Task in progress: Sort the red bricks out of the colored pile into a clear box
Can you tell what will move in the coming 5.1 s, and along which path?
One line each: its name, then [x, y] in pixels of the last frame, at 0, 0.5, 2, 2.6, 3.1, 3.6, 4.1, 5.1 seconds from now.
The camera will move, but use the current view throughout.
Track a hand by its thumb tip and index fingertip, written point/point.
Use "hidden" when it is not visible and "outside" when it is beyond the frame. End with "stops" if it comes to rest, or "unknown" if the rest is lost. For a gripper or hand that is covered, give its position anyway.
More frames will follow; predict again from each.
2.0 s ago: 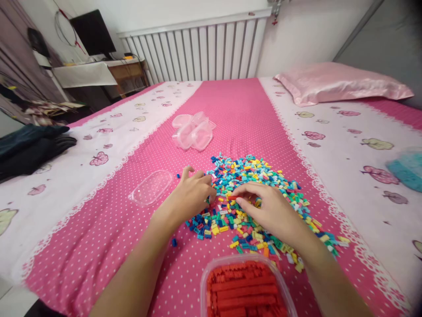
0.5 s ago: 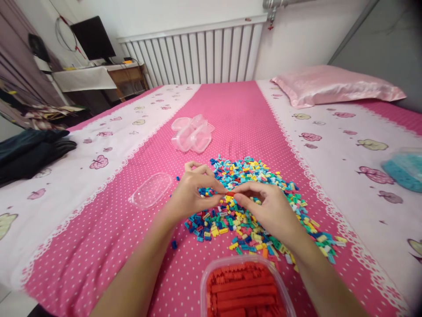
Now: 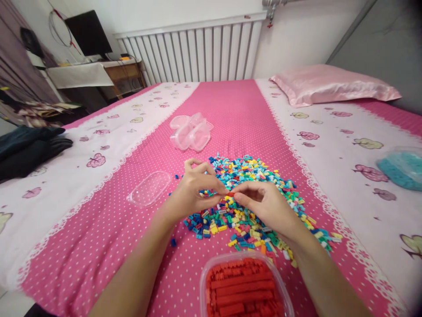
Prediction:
red brick strip: [229, 194] [230, 190] [244, 305] [245, 300] [242, 291] hidden hidden hidden
left hand: [224, 193]/[225, 197] [238, 189]/[230, 192] outside outside outside/[251, 315] outside/[260, 316] outside outside/[262, 315]
right hand: [231, 197]/[230, 199] [230, 194]/[229, 194] [271, 304]/[266, 312] [268, 295]/[265, 305] [267, 290]/[265, 300] outside/[263, 313] outside outside/[274, 315]

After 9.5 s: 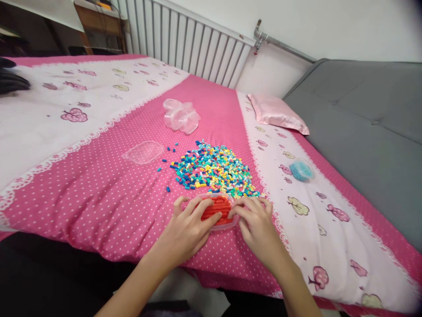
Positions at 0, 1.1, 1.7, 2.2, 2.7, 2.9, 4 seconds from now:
left hand: [210, 224]/[221, 216] [199, 225]/[192, 193] [192, 218]/[193, 193] [186, 225]/[190, 196] [186, 228]/[191, 198] [189, 230]/[192, 200] [190, 228]/[193, 199]
right hand: [242, 215]/[230, 220] [239, 221]/[230, 207] [238, 217]/[225, 210] [248, 179]/[236, 183] [220, 181]/[211, 182] [187, 172]/[185, 173] [195, 163]/[197, 159]

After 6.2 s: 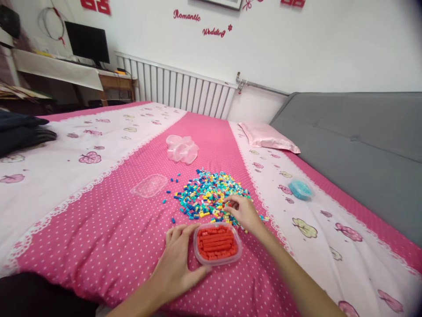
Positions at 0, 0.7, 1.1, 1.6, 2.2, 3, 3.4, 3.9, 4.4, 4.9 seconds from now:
small red brick piece: [224, 206] [229, 207] [233, 212] [233, 215] [231, 241] hidden hidden hidden hidden hidden
left hand: [206, 265]/[200, 229] [227, 208]/[227, 210] [225, 208]/[228, 209] [220, 214]/[221, 216] [230, 247]/[228, 253] [234, 235]/[229, 245] [231, 236]/[226, 246] [228, 234]/[220, 249] [231, 237]/[219, 253] [215, 239]/[214, 244]
right hand: [223, 208]/[221, 205] [228, 210]/[226, 206] [234, 212]/[232, 211] [235, 213]/[234, 209] [236, 240]/[233, 242] [237, 246]/[235, 250] [237, 246]/[235, 252] [239, 245]/[235, 252] [239, 246]/[233, 250] [238, 245]/[231, 248]

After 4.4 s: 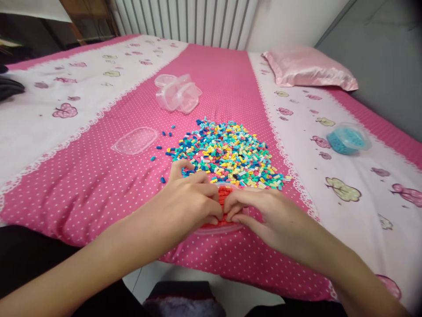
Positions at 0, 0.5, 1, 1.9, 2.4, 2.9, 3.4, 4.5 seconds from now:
left hand: [226, 204]/[209, 221] [203, 205]/[202, 211] [198, 187]/[216, 170] [194, 212]/[217, 176] [183, 260]/[196, 163] [206, 129]/[210, 133] [216, 136]/[216, 141] [218, 135]/[218, 137]
right hand: [237, 213]/[227, 220] [235, 212]/[224, 217] [239, 198]/[231, 199] [286, 162]/[278, 160] [261, 139]/[262, 135] [250, 125]/[242, 125] [245, 128]/[236, 129] [246, 125]/[244, 125]

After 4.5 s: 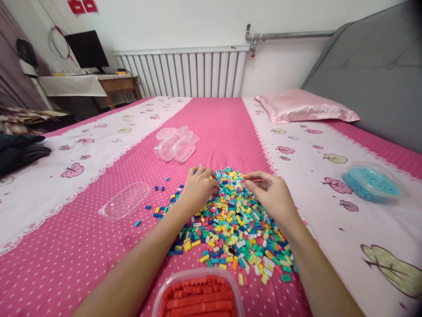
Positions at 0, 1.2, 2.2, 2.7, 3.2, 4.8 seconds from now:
small red brick: [243, 180] [244, 186] outside outside outside hidden
left hand: [217, 188]/[217, 189] [216, 198]/[221, 195] outside unknown
right hand: [244, 182]/[242, 180] [245, 187]/[244, 184] [251, 301]/outside outside [241, 315]/outside [239, 310]/outside

